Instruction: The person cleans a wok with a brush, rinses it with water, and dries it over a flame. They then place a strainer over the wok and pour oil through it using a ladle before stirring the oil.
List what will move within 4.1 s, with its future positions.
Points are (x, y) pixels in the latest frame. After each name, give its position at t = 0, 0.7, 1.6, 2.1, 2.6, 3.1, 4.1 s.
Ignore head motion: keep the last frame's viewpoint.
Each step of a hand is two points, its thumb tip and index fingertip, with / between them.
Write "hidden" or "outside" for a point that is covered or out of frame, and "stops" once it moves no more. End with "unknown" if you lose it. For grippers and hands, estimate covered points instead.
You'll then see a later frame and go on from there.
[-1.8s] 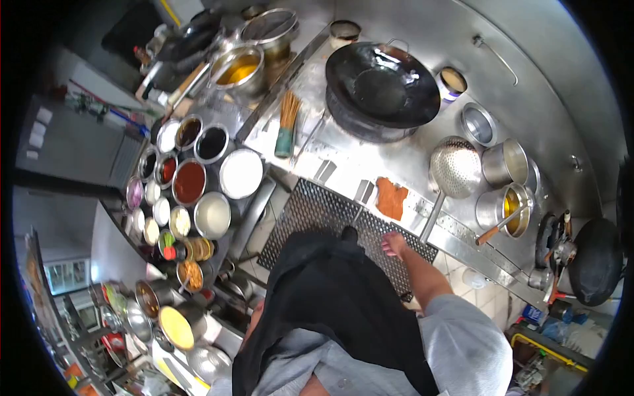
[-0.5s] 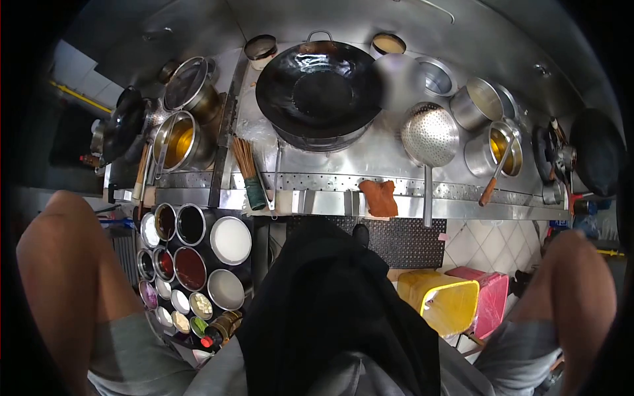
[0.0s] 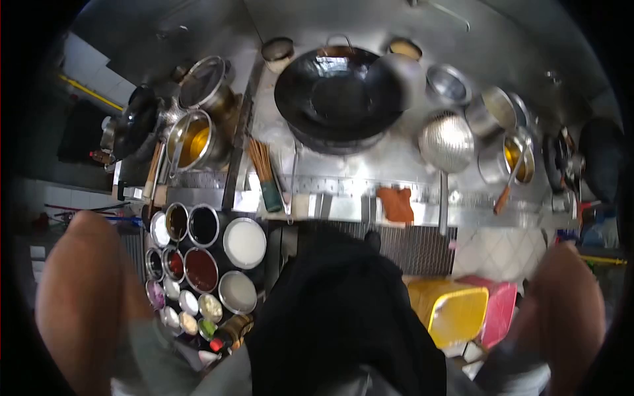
steel ladle with wooden handle: (513, 174) (513, 174) (513, 174) (513, 174) (518, 172) (514, 94) (502, 84)

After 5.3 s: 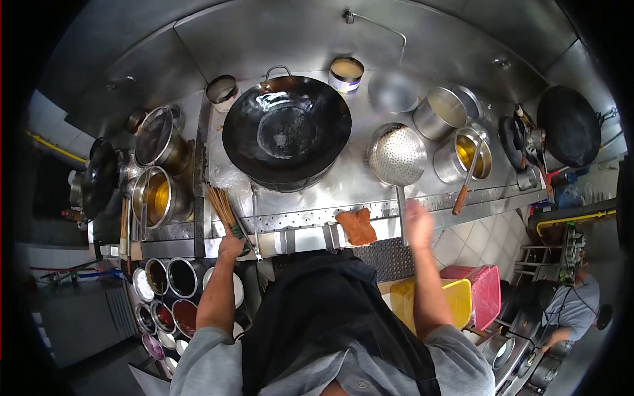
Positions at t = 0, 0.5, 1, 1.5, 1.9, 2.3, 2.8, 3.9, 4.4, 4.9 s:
black wok: (286, 129) (286, 129) (286, 129) (286, 129) (287, 142) (293, 146) (310, 127) (286, 135) (289, 132) (285, 136)
bamboo wok brush with green handle: (227, 218) (227, 216) (228, 216) (226, 214) (226, 214) (226, 214) (228, 213) (273, 102) (250, 80) (245, 89)
left hand: (242, 240)/(221, 220) (242, 240)/(221, 221) (246, 240)/(223, 223) (246, 240)/(223, 223) (246, 240)/(224, 223) (247, 239)/(224, 222) (246, 240)/(223, 221) (267, 135)/(268, 113) (256, 110)/(244, 92) (248, 118)/(241, 98)
right hand: (410, 208)/(411, 203) (356, 228)/(355, 227) (343, 233)/(358, 222) (333, 219)/(346, 203) (296, 201)/(298, 198) (296, 207)/(305, 205) (314, 188)/(323, 189) (290, 193)/(285, 189) stops

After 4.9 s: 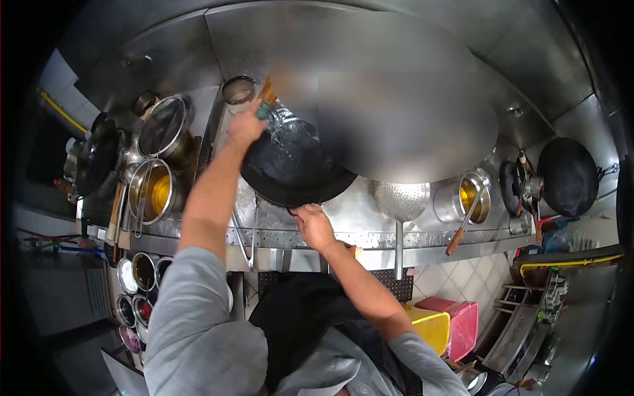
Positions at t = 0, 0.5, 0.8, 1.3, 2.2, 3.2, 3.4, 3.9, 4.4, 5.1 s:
bamboo wok brush with green handle: (267, 99) (262, 102) (316, 150) (268, 108) (309, 169) (298, 115) (334, 145) (352, 161) (296, 136) (297, 146)
left hand: (266, 130)/(262, 108) (260, 135)/(257, 115) (307, 179)/(305, 155) (270, 139)/(264, 117) (286, 182)/(292, 158) (305, 143)/(293, 121) (309, 172)/(313, 149) (320, 186)/(320, 160) (286, 152)/(285, 132) (289, 171)/(282, 147)

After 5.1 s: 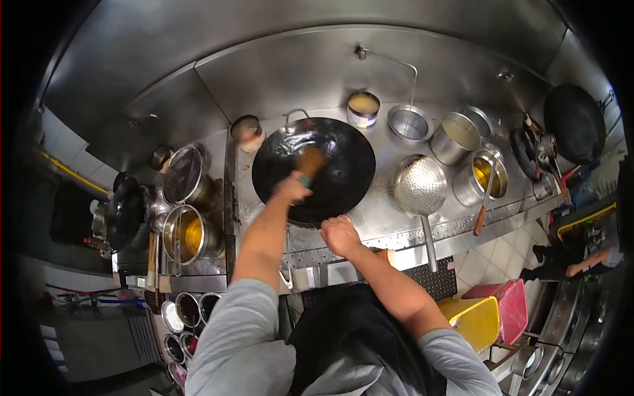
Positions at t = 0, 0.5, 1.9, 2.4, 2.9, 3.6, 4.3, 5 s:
bamboo wok brush with green handle: (308, 167) (237, 132) (256, 254) stops
long steel ladle with wooden handle: hidden hidden (173, 266) (152, 279) (167, 228) (169, 210) (210, 224) (270, 224)
wire mesh strainer: (182, 175) (182, 175) (182, 175) (178, 174) (299, 116) (333, 156) (298, 168) (313, 169)
left hand: (308, 191)/(296, 171) (251, 157)/(232, 148) (228, 297)/(215, 285) (186, 305)/(181, 294) (183, 247)/(178, 236) (162, 220)/(164, 220) (202, 244)/(215, 235) (279, 273)/(265, 246)
right hand: (322, 231)/(326, 231) (331, 233)/(330, 223) (267, 261)/(268, 264) (175, 239)/(174, 243) (338, 217)/(332, 207) (381, 236)/(376, 232) (360, 239)/(357, 235) (368, 241)/(360, 236)

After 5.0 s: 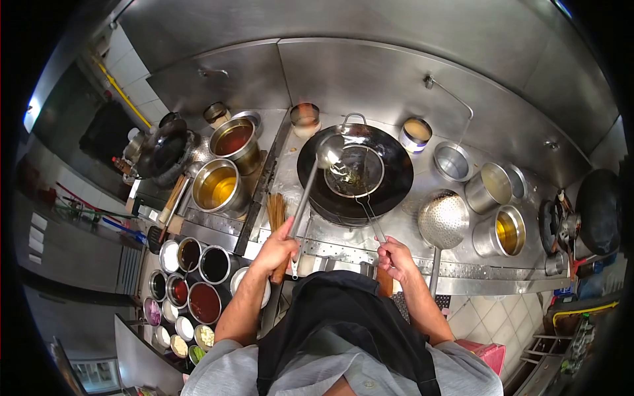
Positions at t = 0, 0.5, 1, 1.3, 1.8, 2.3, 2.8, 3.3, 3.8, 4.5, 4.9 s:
long steel ladle with wooden handle: (305, 198) (219, 158) (222, 154) (220, 155) (280, 194) (307, 209) (216, 160) (223, 153) (219, 159) (295, 207) (296, 199)
wire mesh strainer: (355, 170) (354, 167) (355, 174) (353, 172) (338, 169) (354, 173) (350, 168) (351, 172) (342, 169) (341, 170) (347, 170)
left hand: (296, 243)/(292, 217) (228, 179)/(226, 169) (212, 157)/(213, 157) (209, 163)/(211, 164) (264, 211)/(276, 209) (299, 248)/(296, 223) (223, 174)/(223, 168) (213, 158)/(214, 158) (207, 167)/(209, 169) (284, 230)/(289, 226) (289, 242)/(283, 215)
right hand: (383, 246)/(378, 240) (385, 248)/(381, 242) (385, 252)/(381, 247) (382, 248)/(378, 244) (369, 243)/(369, 237) (380, 249)/(377, 242) stops

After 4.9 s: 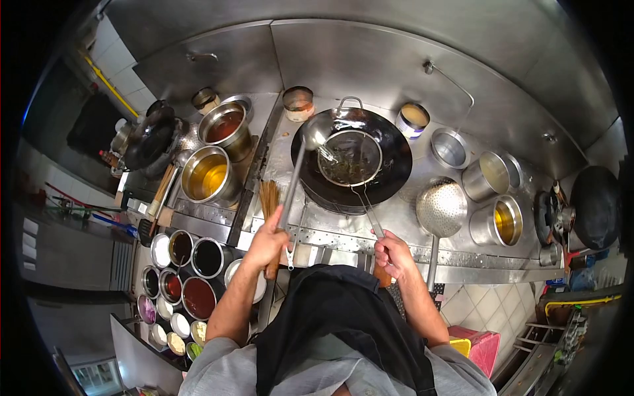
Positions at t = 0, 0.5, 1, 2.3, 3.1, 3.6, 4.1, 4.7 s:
long steel ladle with wooden handle: (292, 188) (204, 147) (211, 138) (309, 197) (217, 145) (209, 142) (222, 160) (305, 197)
left hand: (286, 234)/(279, 205) (211, 160)/(211, 159) (200, 139)/(201, 139) (302, 232)/(301, 209) (218, 149)/(217, 150) (196, 146)/(198, 146) (208, 169)/(220, 165) (298, 227)/(299, 210)

